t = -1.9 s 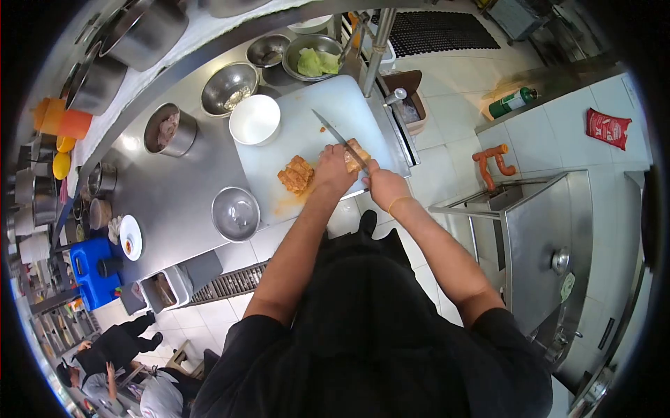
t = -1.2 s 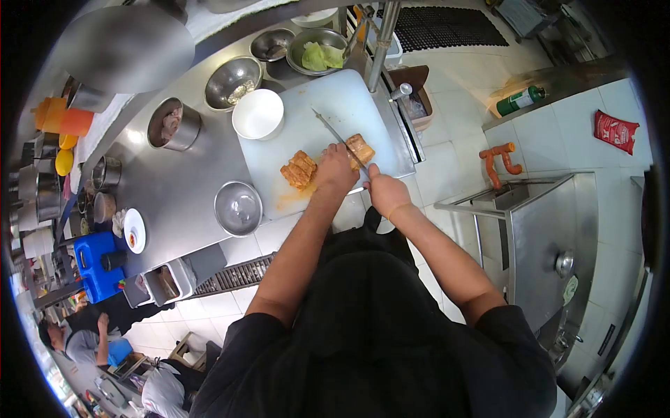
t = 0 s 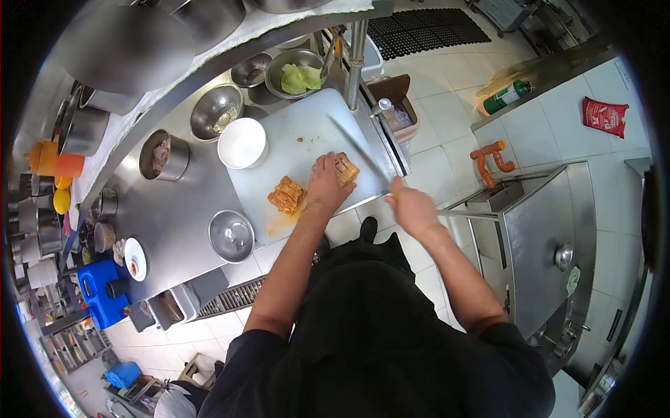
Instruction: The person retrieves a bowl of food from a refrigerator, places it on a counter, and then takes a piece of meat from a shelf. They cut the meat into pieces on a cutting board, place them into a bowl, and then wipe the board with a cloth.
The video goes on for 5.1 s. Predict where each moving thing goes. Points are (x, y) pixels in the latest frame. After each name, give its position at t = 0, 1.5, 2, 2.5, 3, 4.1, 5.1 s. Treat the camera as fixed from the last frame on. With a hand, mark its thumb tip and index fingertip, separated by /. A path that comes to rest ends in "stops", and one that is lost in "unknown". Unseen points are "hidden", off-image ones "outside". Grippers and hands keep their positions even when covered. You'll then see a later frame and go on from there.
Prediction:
knife with yellow handle: (364, 157) (390, 161) stops
pile of sliced browned meat: (286, 195) (283, 195) (328, 166) (334, 168) (317, 167) (251, 150) (239, 155)
left hand: (350, 184)/(334, 156) (276, 201)/(276, 197) (317, 172)/(313, 167) (326, 172)/(325, 172) (307, 170)/(310, 172) (237, 144)/(241, 153) (218, 167)/(211, 159)
right hand: (389, 198)/(398, 190) (277, 192)/(290, 187) (321, 160)/(331, 157) (331, 163)/(341, 156) (312, 160)/(319, 150) (238, 145)/(248, 150) (249, 133)/(248, 129)

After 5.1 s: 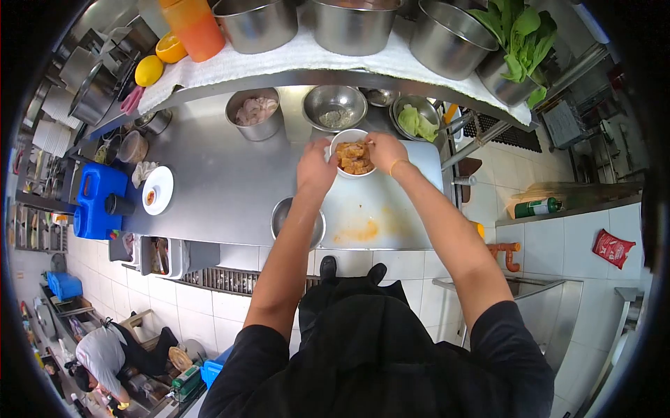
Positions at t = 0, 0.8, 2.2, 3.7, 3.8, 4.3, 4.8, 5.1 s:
pile of sliced browned meat: (353, 158) (349, 158) (117, 300) (60, 276) (58, 282) (60, 326) (69, 350) (67, 348)
white bowl: (353, 154) (353, 153) (120, 295) (60, 274) (58, 280) (60, 326) (69, 350) (67, 348)
empty steel bowl: (297, 224) (296, 224) (131, 342) (66, 301) (64, 305) (69, 314) (72, 324) (67, 313)
left hand: (332, 157)/(328, 146) (279, 236)/(275, 239) (140, 352)/(144, 354) (72, 308)/(73, 308) (70, 310)/(71, 310) (74, 318)/(74, 317) (75, 327)/(76, 327) (71, 318)/(71, 318)
right hand: (372, 145)/(369, 141) (374, 157)/(375, 161) (127, 279)/(132, 280) (64, 265)/(66, 264) (61, 271)/(63, 270) (62, 318)/(64, 317) (74, 348)/(75, 347) (64, 322)/(65, 320)

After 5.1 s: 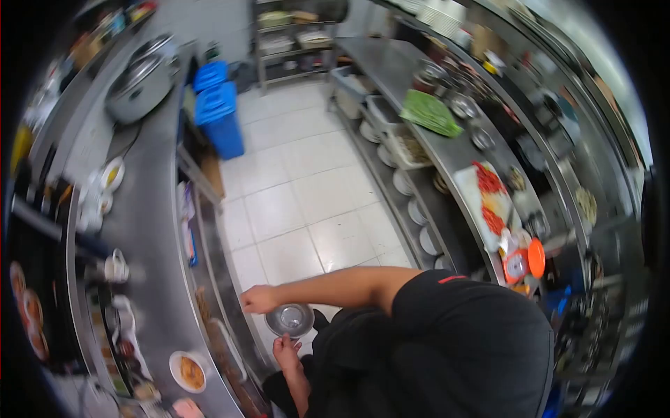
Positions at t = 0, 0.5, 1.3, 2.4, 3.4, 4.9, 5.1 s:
empty steel bowl: (290, 319) (409, 207) (493, 131) (541, 224) (552, 229) hidden hidden
stained white cloth: hidden (522, 241) (522, 241) (522, 241) (538, 236) outside outside
left hand: (285, 333)/(288, 338) (379, 214)/(375, 221) (483, 126)/(481, 128) (541, 210)/(537, 208) (535, 234)/(539, 231) outside outside
right hand: (246, 311)/(252, 308) (439, 226)/(436, 228) (488, 227)/(485, 229) (429, 314)/(424, 315) (389, 352)/(386, 351) outside outside

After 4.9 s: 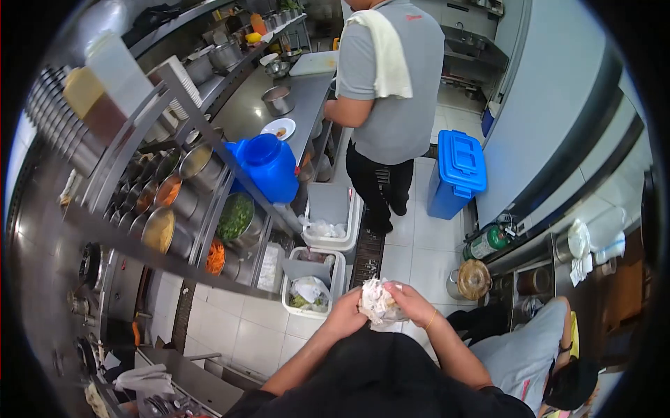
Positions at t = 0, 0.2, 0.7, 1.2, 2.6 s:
stained white cloth: (380, 303) (390, 234) (428, 119) (411, 78) (337, 34)
left hand: (372, 308)/(377, 292) (380, 239)/(388, 225) (421, 127)/(424, 118) (412, 83)/(407, 77) (372, 86)/(367, 91)
right hand: (387, 283)/(378, 290) (403, 220)/(405, 209) (426, 121)/(426, 120) (412, 70)/(407, 77) (338, 35)/(332, 34)

